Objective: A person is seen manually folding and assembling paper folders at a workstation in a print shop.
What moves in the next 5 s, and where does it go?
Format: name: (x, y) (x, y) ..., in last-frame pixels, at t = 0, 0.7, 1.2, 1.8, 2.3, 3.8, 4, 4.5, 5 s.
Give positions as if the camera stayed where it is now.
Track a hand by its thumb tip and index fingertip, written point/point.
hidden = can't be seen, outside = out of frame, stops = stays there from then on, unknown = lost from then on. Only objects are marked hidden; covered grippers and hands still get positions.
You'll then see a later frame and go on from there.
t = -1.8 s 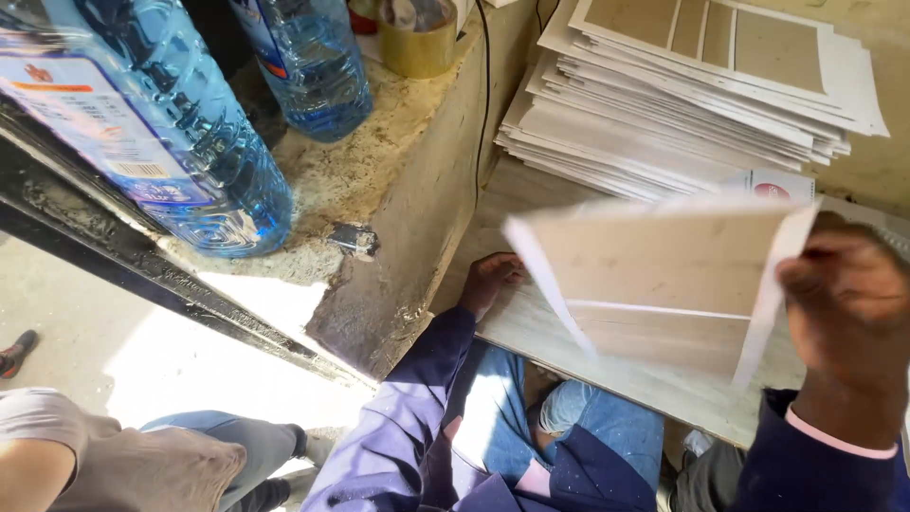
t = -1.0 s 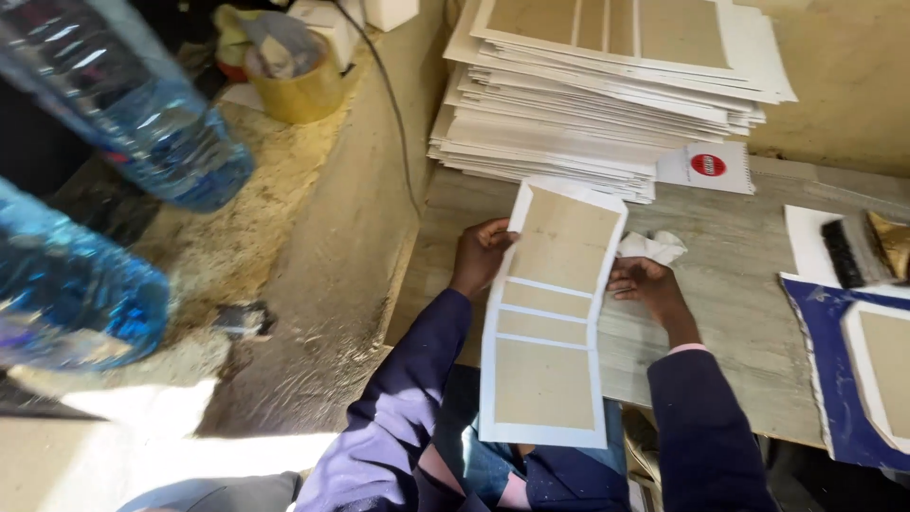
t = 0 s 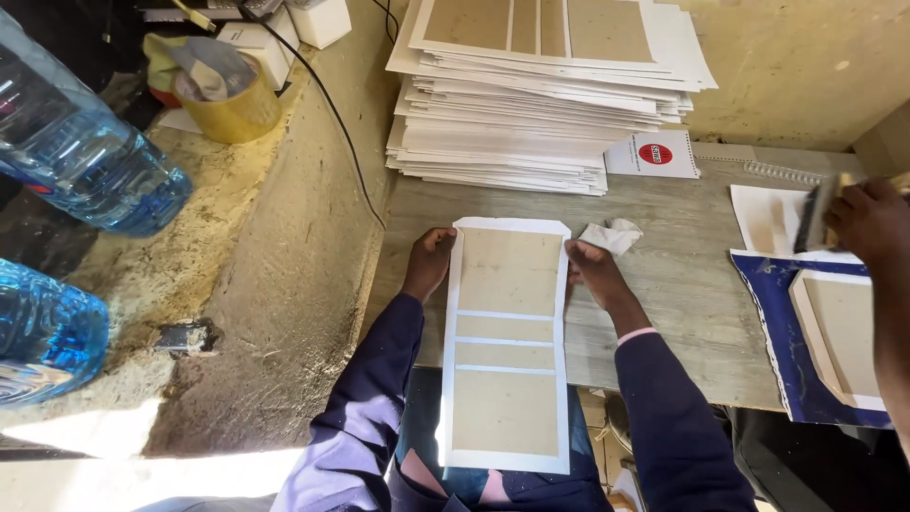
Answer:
white paper folder cover with cardboard panels: (506, 341) (504, 344) (498, 353) (498, 365) (499, 363) (500, 372) (506, 368) stops
crumpled white cloth: (613, 236) (613, 236) (613, 236) (613, 236) (613, 236) (613, 236) (613, 236) (482, 234) (576, 253)
left hand: (450, 233)/(458, 235) (446, 239)/(451, 232) (439, 244)/(442, 237) (435, 259)/(436, 248) (438, 260)/(441, 257) (467, 275)/(468, 265) (469, 275)/(470, 259) (470, 279)/(471, 270) (461, 290)/(459, 293)
right hand: (565, 248)/(558, 246) (559, 240)/(561, 236) (562, 243)/(559, 245) (556, 247)/(554, 257) (562, 251)/(559, 257) (480, 286)/(514, 267) (504, 280)/(520, 268) (483, 269)/(485, 268) (576, 274)/(579, 270)

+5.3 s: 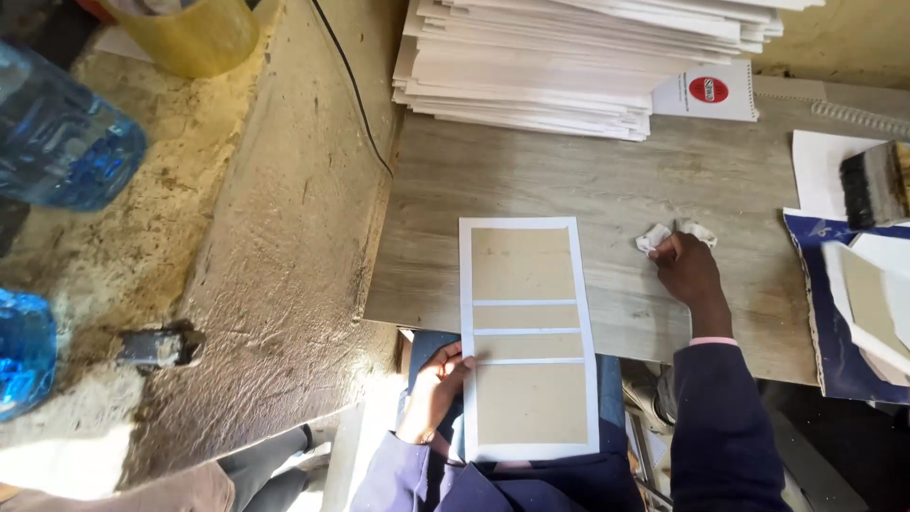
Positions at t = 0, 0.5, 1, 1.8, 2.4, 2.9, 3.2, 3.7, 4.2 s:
white paper folder cover with cardboard panels: (526, 336) (516, 195) (548, 266) (543, 261) stops
crumpled white cloth: (673, 236) (675, 240) (711, 257) (554, 205) (544, 205) (600, 294) (569, 195) (616, 280) (651, 224)
left hand: (470, 357)/(466, 343) (533, 283)/(512, 212) (518, 293)/(518, 261) (489, 262)/(485, 220) (515, 251)/(491, 220) (512, 250)/(489, 218) (512, 251)/(490, 219) (508, 249)/(487, 219) (504, 250)/(486, 219)
right hand: (661, 260)/(659, 257) (658, 259)/(655, 258) (707, 267)/(715, 263) (518, 217)/(517, 221) (546, 220)/(543, 224) (575, 308)/(576, 309) (576, 211)/(576, 209) (628, 304)/(621, 295) (645, 230)/(645, 232)

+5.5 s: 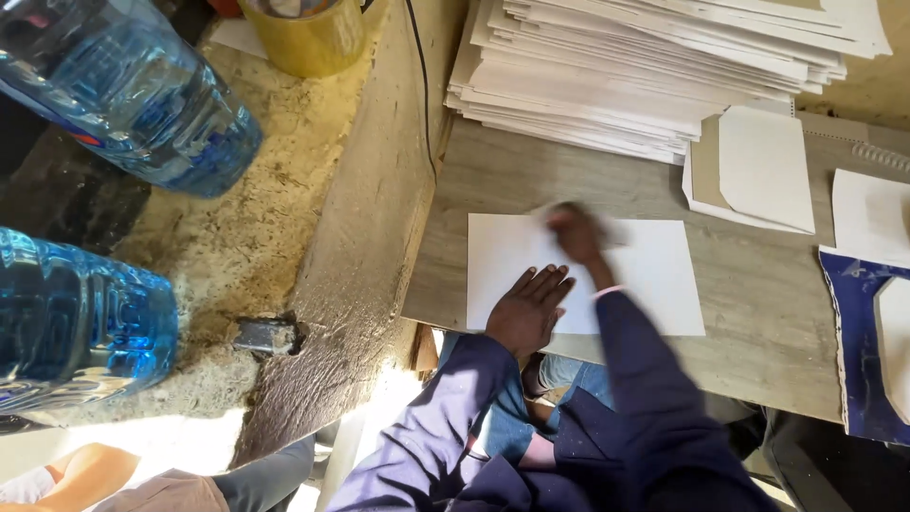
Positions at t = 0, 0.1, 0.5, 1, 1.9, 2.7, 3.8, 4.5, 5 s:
white paper folder cover with cardboard panels: (586, 274) (586, 278) (594, 278) (577, 275) (587, 278) (584, 277) (584, 276) (620, 290) (683, 135)
crumpled white cloth: (576, 220) (497, 255) (490, 263) (667, 244) (673, 264) (557, 302) (536, 330) (449, 253) (473, 252)
left hand: (566, 309)/(574, 283) (570, 310)/(573, 289) (553, 314)/(547, 299) (514, 264)/(506, 232) (511, 260)/(502, 228) (510, 258)/(496, 228) (522, 310)/(519, 280) (459, 279)/(466, 257) (490, 276)/(484, 262)
right hand: (553, 236)/(547, 233) (466, 272)/(463, 273) (474, 278)/(466, 282) (639, 249)/(639, 245) (645, 265)/(649, 270) (547, 308)/(545, 304) (543, 325)/(535, 327) (606, 357)/(601, 340) unknown

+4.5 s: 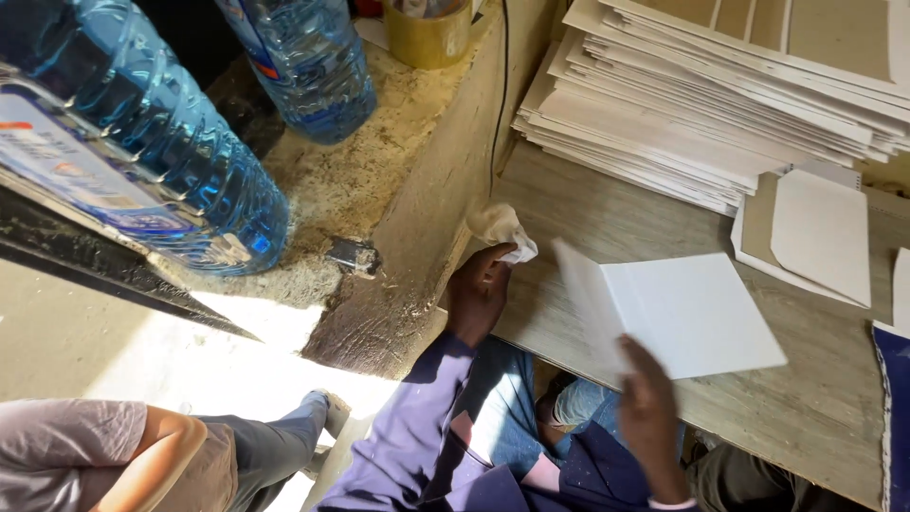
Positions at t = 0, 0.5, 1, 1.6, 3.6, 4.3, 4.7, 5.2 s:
white paper folder cover with cardboard panels: (654, 316) (716, 190) outside (843, 52) stops
white paper folder cover with cardboard panels: (803, 235) (803, 235) (803, 235) (803, 235) (631, 344) (604, 340) (594, 321) (601, 324)
crumpled white cloth: (502, 232) (519, 250) (514, 249) (519, 252) (591, 185) stops
left hand: (503, 267)/(512, 248) (528, 278)/(525, 264) (525, 279)/(520, 267) (529, 281)/(525, 264) (549, 313)/(549, 293) (530, 267)/(524, 251) (523, 245)/(528, 238) (572, 278)/(581, 268)

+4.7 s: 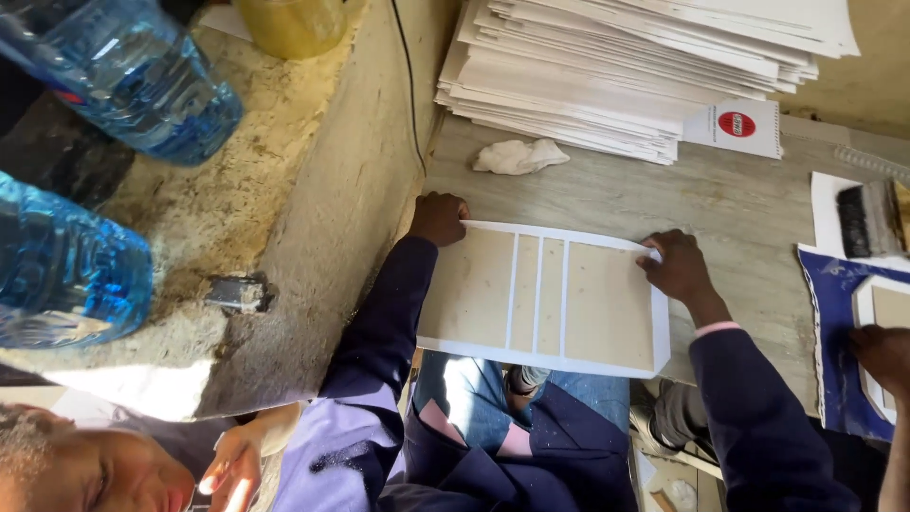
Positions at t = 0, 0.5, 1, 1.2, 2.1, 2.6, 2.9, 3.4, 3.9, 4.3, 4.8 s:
white paper folder cover with cardboard panels: (540, 296) (545, 297) (538, 302) (540, 298) (541, 295) (538, 293) (531, 292) (541, 292) (539, 289) (522, 294) (528, 317)
crumpled white cloth: (519, 156) (519, 156) (519, 156) (519, 156) (519, 156) (519, 156) (519, 156) (633, 236) (562, 224) (450, 222) (488, 142)
left hand: (462, 227)/(467, 219) (516, 254)/(524, 241) (526, 261)/(533, 243) (525, 260)/(532, 247) (492, 245)/(487, 228) (488, 248)/(484, 224) (488, 247)/(484, 227) (480, 248)/(481, 231) (481, 247)/(482, 235) (501, 265)/(490, 271) (476, 344)/(468, 343)
right hand: (640, 257)/(642, 242) (534, 264)/(547, 227) (534, 267)/(540, 252) (533, 264)/(545, 243) (547, 268)/(576, 242) (562, 259)/(590, 245) (502, 189)/(492, 165) (623, 255)/(623, 253) (559, 255)/(551, 247) (466, 232)/(462, 230) (550, 256)/(558, 242)

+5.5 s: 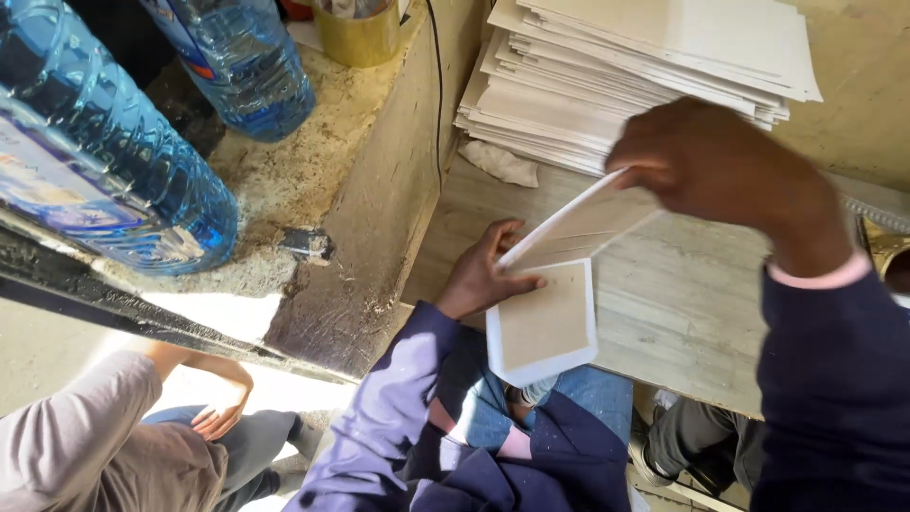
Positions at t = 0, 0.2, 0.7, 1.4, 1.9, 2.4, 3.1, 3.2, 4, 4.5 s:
white paper folder cover with cardboard panels: (555, 270) (638, 240) (545, 295) (540, 305) (543, 295) (548, 293) (543, 293) (542, 299) (544, 299) (538, 303)
crumpled white cloth: (499, 162) (499, 162) (499, 162) (499, 162) (499, 162) (499, 162) (516, 226) (569, 246) (600, 248) (471, 185)
left hand: (542, 282)/(519, 228) (518, 280)/(505, 269) (476, 224)/(475, 219) (537, 269)/(544, 248) (515, 252)/(515, 231) (497, 248)/(501, 233) (492, 248)/(492, 234) (489, 247)/(491, 233) (487, 247)/(489, 237) (482, 344)/(477, 353)
right hand: (617, 190)/(618, 185) (772, 128)/(753, 132) (623, 262)/(619, 251) (548, 270)/(548, 261) (549, 268)/(575, 256) (566, 273)/(596, 260) (537, 245)/(533, 235) (589, 269)/(584, 257) (606, 265)/(614, 264) (514, 229)/(513, 205)

